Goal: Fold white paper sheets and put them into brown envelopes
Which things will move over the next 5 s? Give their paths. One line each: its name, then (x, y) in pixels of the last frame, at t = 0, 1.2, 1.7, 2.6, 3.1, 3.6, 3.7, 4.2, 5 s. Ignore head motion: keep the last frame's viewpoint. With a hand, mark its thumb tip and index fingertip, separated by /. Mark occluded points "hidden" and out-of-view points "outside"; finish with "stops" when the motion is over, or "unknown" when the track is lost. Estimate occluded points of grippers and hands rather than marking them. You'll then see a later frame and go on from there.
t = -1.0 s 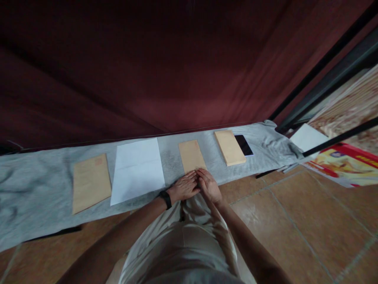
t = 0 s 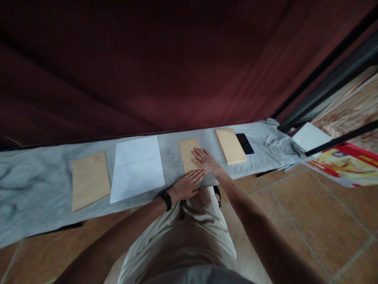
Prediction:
left hand: (200, 192)/(205, 176) (200, 193)/(206, 176) (201, 194)/(204, 177) (200, 193)/(201, 181) (199, 191)/(200, 180) (192, 191)/(194, 176) (191, 191)/(193, 176) (190, 178)/(196, 168) (202, 172)/(206, 166)
right hand: (195, 161)/(191, 153) (188, 151)/(188, 142) (184, 163)/(180, 155) (192, 174)/(185, 173) (196, 176)/(193, 167) (198, 178)/(198, 167) (199, 178)/(199, 166) (193, 183)/(192, 171) (193, 183)/(192, 175)

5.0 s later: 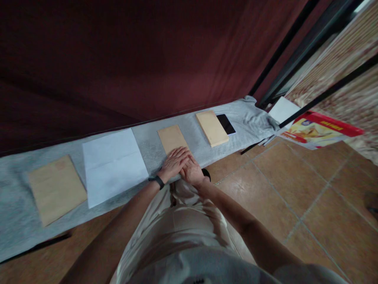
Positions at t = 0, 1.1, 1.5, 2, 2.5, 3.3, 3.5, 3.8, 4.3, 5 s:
left hand: (186, 159)/(189, 152) (186, 152)/(190, 147) (184, 151)/(187, 144) (178, 153)/(180, 144) (175, 169)/(177, 158) (181, 179)/(183, 166) (182, 180)/(185, 168) (186, 184)/(191, 173) (185, 185)/(191, 175) (179, 173)/(182, 160)

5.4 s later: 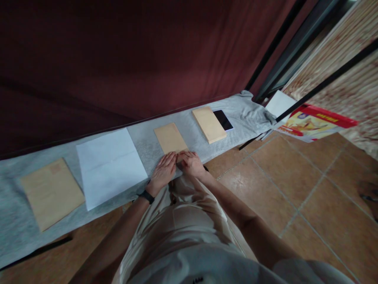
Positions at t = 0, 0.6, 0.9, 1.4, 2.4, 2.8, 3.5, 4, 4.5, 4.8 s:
left hand: (174, 166)/(178, 155) (175, 166)/(179, 156) (175, 166)/(178, 155) (175, 166)/(178, 155) (183, 148)/(187, 142) (180, 143)/(183, 136) (178, 140)/(178, 132) (176, 138)/(175, 130) (174, 137)/(173, 129) (172, 143)/(170, 134)
right hand: (182, 162)/(177, 159) (181, 157)/(178, 161) (181, 155)/(178, 156) (177, 160)/(175, 152) stops

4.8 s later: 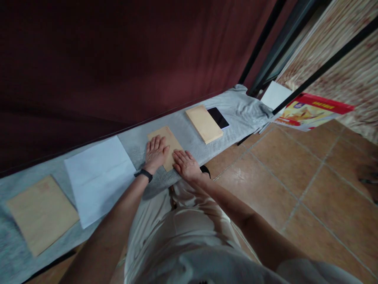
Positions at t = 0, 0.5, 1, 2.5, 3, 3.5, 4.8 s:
left hand: (167, 147)/(164, 138) (173, 172)/(172, 159) (175, 181)/(174, 166) (176, 155)/(178, 146) (177, 154)/(178, 145) (176, 155)/(178, 145) (171, 156)/(170, 146)
right hand: (174, 166)/(172, 156) (175, 165)/(173, 155) (175, 165)/(173, 155) (179, 173)/(174, 164) stops

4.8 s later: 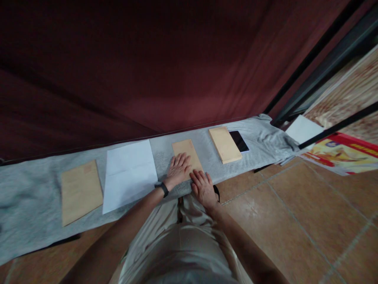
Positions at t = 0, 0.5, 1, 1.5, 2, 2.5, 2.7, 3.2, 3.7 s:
brown envelope: (187, 158) (185, 160) (185, 159) (172, 157) (173, 165) (175, 153) (184, 159) (185, 167) (188, 160)
left hand: (189, 167)/(190, 157) (186, 188)/(190, 176) (188, 181)/(189, 171) (184, 171)/(182, 167) (183, 174)/(184, 177) (177, 171)/(178, 166) (181, 177)/(185, 163) (190, 186)/(197, 174) (185, 176)/(183, 170)
right hand: (193, 185)/(190, 174) (200, 176)/(199, 167) (201, 167)/(199, 168) (192, 167)/(190, 163) (191, 174)/(192, 168) (192, 176)/(192, 171) (191, 177)/(190, 172) (195, 180)/(195, 176) (204, 172)/(202, 169)

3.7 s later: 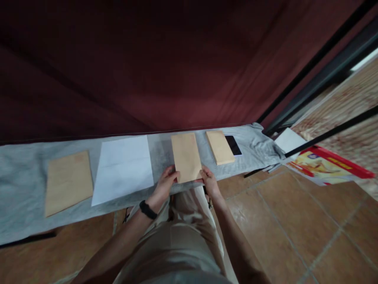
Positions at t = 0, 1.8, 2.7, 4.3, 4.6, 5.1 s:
brown envelope: (187, 157) (220, 146) stops
white paper sheet: (123, 168) (123, 168) (130, 169) (173, 162) stops
left hand: (180, 173)/(178, 167) (170, 178)/(171, 178) unknown
right hand: (199, 171)/(197, 168) (230, 155)/(230, 162) (156, 178)/(158, 180) (190, 169)/(192, 160) (195, 169)/(191, 161) (197, 177)/(190, 169)

